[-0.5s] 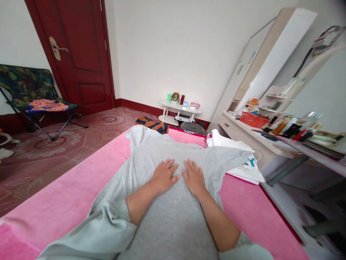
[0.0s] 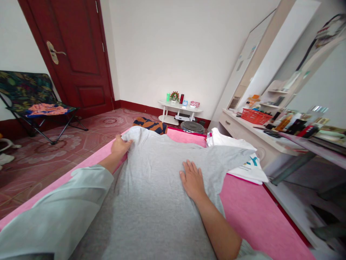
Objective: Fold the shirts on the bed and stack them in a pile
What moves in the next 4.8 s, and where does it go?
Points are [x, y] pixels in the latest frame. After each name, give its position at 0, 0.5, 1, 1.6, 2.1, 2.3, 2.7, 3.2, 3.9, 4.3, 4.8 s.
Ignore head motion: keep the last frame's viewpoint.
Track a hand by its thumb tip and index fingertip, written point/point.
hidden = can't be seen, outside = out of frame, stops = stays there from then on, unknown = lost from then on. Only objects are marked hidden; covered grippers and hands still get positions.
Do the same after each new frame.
gray t-shirt: [162, 191] [164, 191] [159, 210] [153, 213] [149, 216] [157, 215] [170, 206] [177, 197] [177, 191] stops
left hand: [132, 140]/[122, 135] [154, 135]/[154, 127] [114, 207]/[112, 198] outside/[62, 252] [75, 251]/outside outside outside [170, 183]/[168, 169] unknown
right hand: [182, 172]/[183, 163] [182, 172]/[183, 163] [182, 173]/[183, 164] [171, 157]/[174, 151] [163, 145]/[165, 144] [170, 142]/[172, 140] [176, 150]/[177, 149] [185, 150]/[191, 148] [187, 148]/[186, 144] [179, 144]/[180, 141] [186, 154]/[180, 150]

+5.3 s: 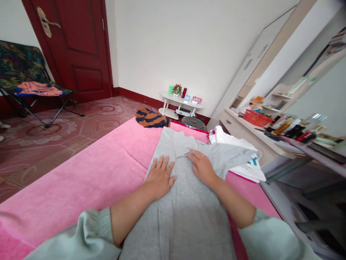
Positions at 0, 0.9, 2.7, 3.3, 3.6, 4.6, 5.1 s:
gray t-shirt: [181, 189] [189, 212] [189, 196] [186, 197] [182, 191] [177, 178] [174, 198]
left hand: [176, 177]/[175, 163] outside/[151, 207] [183, 204]/[186, 184] [181, 201]/[185, 186] [183, 157]/[187, 150] [182, 125]/[179, 126] [176, 165]/[185, 163]
right hand: [196, 166]/[187, 155] outside unknown

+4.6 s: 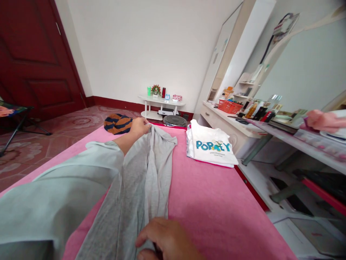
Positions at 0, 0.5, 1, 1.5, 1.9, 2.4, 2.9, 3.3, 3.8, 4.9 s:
gray t-shirt: [143, 184] [137, 208] [124, 246] outside [120, 254] [119, 254] outside [129, 234] [128, 235] [130, 240]
left hand: [151, 125]/[149, 126] [144, 169]/[154, 164] [130, 232]/[163, 230] [118, 248]/[138, 242] outside outside outside outside outside [149, 225]/[155, 214]
right hand: outside/[133, 247] outside/[159, 245] outside outside outside outside outside [163, 216]/[156, 215] [182, 210]/[177, 207] outside

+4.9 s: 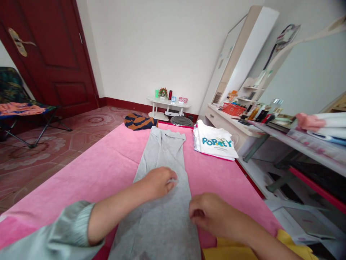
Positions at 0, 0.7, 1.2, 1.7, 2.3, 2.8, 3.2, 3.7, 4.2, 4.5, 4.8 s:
gray t-shirt: [161, 194] [165, 174] [164, 168] [164, 166] [164, 163] [163, 167] stops
left hand: [173, 185]/[175, 181] [175, 173]/[172, 161] [175, 172]/[173, 160] unknown
right hand: [200, 217]/[193, 222] [187, 153]/[187, 153] [185, 139]/[183, 134] unknown

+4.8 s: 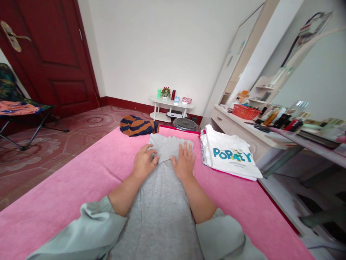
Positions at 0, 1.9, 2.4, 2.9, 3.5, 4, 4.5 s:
gray t-shirt: [164, 189] [159, 248] [165, 199] [168, 184] [161, 212] [161, 207] [160, 208]

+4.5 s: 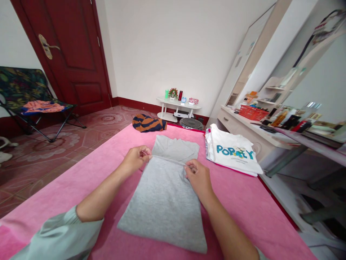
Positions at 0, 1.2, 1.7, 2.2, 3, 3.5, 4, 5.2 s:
gray t-shirt: [168, 188] [168, 184] [169, 186] [174, 181] [172, 166] [177, 166] [172, 166] [180, 176]
left hand: [152, 157]/[150, 158] [142, 179]/[145, 165] [125, 232]/[143, 224] unknown
right hand: [187, 167]/[185, 166] [200, 189]/[201, 174] [203, 241]/[187, 229] [214, 186]/[208, 194] [188, 170]/[192, 161] [159, 161]/[166, 160] [166, 142]/[165, 145] [204, 175]/[202, 162]

